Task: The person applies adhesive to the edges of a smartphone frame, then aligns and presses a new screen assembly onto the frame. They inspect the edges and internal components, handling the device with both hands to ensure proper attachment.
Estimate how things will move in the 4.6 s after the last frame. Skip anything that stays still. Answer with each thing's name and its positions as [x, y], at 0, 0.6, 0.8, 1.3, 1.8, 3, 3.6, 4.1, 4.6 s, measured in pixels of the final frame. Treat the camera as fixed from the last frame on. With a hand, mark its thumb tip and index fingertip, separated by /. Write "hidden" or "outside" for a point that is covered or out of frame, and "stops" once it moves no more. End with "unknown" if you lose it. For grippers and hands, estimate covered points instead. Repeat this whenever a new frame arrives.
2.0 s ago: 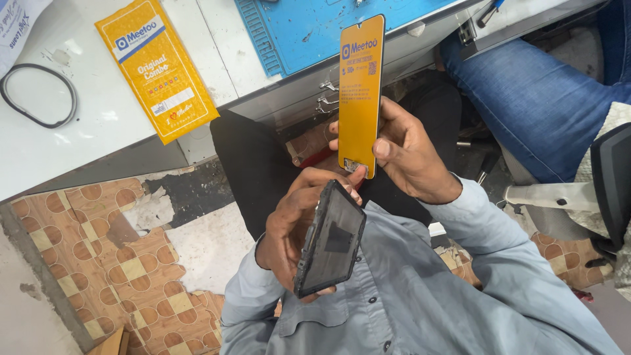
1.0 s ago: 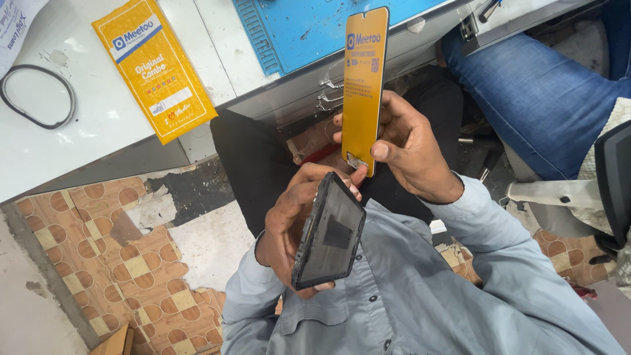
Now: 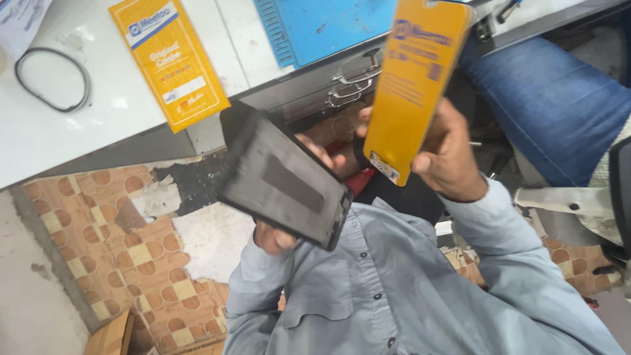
black smartphone frame: [286, 181] [306, 194] [312, 205] [317, 243] [331, 249] [281, 178] [311, 203] [314, 207] [311, 211]
yellow-backed replacement screen: [414, 91] [378, 179] [376, 193] [387, 110] [383, 104] [416, 131] [364, 187] [346, 196] [345, 201]
left hand: [287, 243]/[302, 135] [332, 239]/[290, 145] [336, 249]/[295, 153] [325, 296]/[325, 189] [331, 299]/[329, 191] [304, 236]/[279, 134] [344, 247]/[297, 155] [351, 249]/[305, 164] [357, 240]/[312, 166]
right hand: [417, 166]/[387, 92] [370, 229]/[379, 133] [376, 233]/[385, 132] [404, 176]/[369, 105] [399, 167]/[369, 93] [395, 215]/[401, 102] [378, 231]/[395, 101] [374, 236]/[395, 101] [374, 237]/[400, 102]

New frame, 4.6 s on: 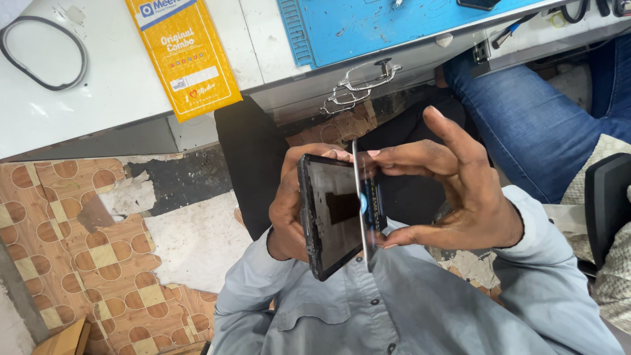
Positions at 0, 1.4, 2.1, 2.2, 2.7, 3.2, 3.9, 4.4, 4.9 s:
black smartphone frame: [332, 212] [402, 139] [398, 137] [399, 134] [351, 161] [361, 148] [405, 133] [363, 173] [342, 213]
yellow-backed replacement screen: [367, 204] [514, 93] [530, 74] [517, 84] [392, 139] [398, 134] [549, 12] [458, 124] [411, 186]
left hand: [375, 243]/[339, 167] [406, 225]/[349, 125] [405, 225]/[349, 122] [404, 222]/[349, 120] [371, 217]/[322, 123] [381, 219]/[333, 126] [415, 224]/[345, 131] [384, 248]/[334, 134] [377, 261]/[333, 159]
right hand: [389, 241]/[436, 110] [431, 199]/[490, 70] [442, 186]/[489, 71] [439, 195]/[485, 70] [401, 208]/[438, 59] [410, 216]/[447, 61] [454, 190]/[503, 58] [436, 224]/[465, 73] [425, 243]/[478, 82]

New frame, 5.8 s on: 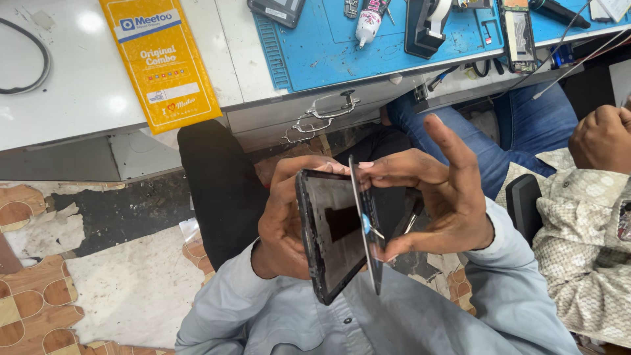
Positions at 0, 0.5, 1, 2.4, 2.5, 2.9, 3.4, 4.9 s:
black smartphone frame: [331, 230] [326, 232] [320, 237] [316, 140] [297, 145] [296, 153] [302, 159] [307, 153]
yellow-backed replacement screen: [367, 224] [361, 231] [357, 230] [338, 132] [330, 134] [328, 141] [330, 149] [309, 143]
left hand: [368, 268]/[325, 177] [365, 256]/[326, 178] [361, 253]/[324, 179] [352, 203]/[302, 109] [344, 203]/[300, 114] [333, 205]/[300, 128] [334, 203]/[294, 116] [308, 180]/[308, 114]
right hand: [390, 256]/[437, 117] [389, 259]/[436, 121] [385, 259]/[433, 125] [375, 210]/[409, 67] [370, 212]/[404, 70] [366, 210]/[401, 76] [365, 211]/[394, 83] [339, 257]/[331, 167]

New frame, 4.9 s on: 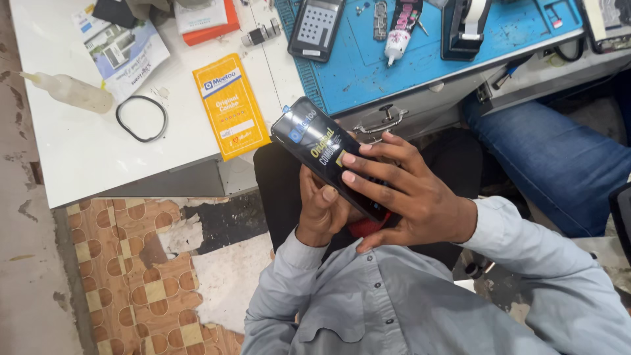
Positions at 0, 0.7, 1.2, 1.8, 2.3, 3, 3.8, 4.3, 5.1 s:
black smartphone frame: [330, 166] [365, 222] [369, 229] [368, 229] [363, 235] [365, 236] [380, 224] [342, 166] [337, 168]
yellow-backed replacement screen: [331, 158] [365, 223] [369, 231] [368, 232] [366, 236] [368, 239] [380, 227] [341, 163] [340, 162]
left hand: [330, 188]/[338, 132] [330, 239]/[385, 190] [336, 244]/[390, 194] [327, 249]/[394, 209] [328, 248]/[386, 211] [327, 250]/[378, 206] [341, 244]/[398, 198] [314, 180]/[360, 135] [326, 176]/[346, 150]
right hand: [361, 257]/[346, 177] [376, 216]/[366, 180] [375, 214]/[367, 194] [378, 227]/[366, 168] [376, 211]/[382, 191] [372, 232]/[379, 224] [387, 203]/[373, 172] [379, 240]/[375, 206] [371, 191]/[387, 172]

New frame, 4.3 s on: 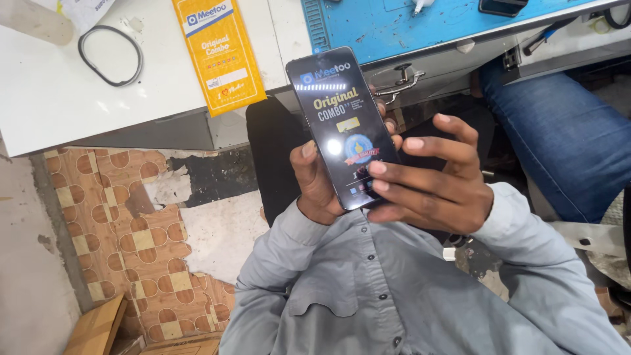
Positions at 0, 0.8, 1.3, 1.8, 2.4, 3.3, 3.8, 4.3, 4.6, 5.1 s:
black smartphone frame: [344, 132] [339, 134] [395, 112] [397, 156] [398, 156] [398, 164] [396, 166] [391, 164] [386, 159] [331, 146]
left hand: [312, 147]/[369, 96] [325, 142]/[350, 113] [363, 171]/[356, 144] [372, 144]/[377, 112] [392, 166]/[390, 140] [391, 174]/[389, 152] [389, 175]/[388, 153] [385, 172]/[384, 149] [380, 168]/[378, 146] [320, 133]/[314, 109]
right hand: [377, 218]/[379, 183] [374, 164]/[398, 145] [432, 103]/[451, 60] [405, 157]/[417, 94] [407, 169]/[405, 131] [401, 176]/[404, 141] [402, 176]/[400, 144] [396, 173]/[395, 140] [393, 169]/[388, 135] [336, 128]/[326, 94]

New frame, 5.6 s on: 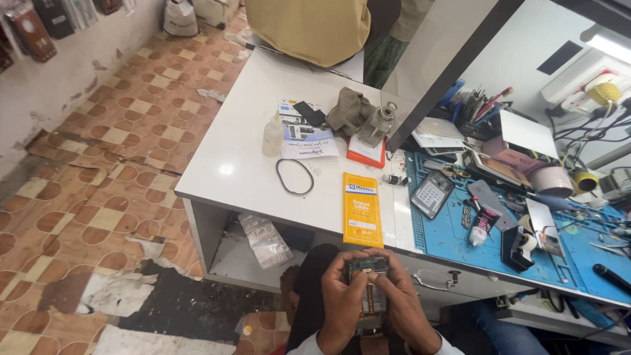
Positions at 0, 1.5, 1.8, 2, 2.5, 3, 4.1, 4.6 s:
black smartphone frame: [370, 286] [345, 272] [349, 279] [350, 280] [357, 285] [359, 287] [369, 289] [373, 295]
left hand: [366, 272]/[366, 258] [342, 267]/[340, 255] [344, 283]/[342, 268] [345, 285]/[344, 270] [353, 291]/[351, 275] [355, 294]/[353, 278] [366, 294]/[365, 278] [369, 301]/[368, 284]
right hand: [373, 275]/[367, 255] [349, 270]/[345, 252] [355, 290]/[351, 266] [356, 292]/[352, 268] [362, 297]/[358, 272] [364, 298]/[358, 274] [374, 301]/[371, 275] [378, 308]/[374, 281]

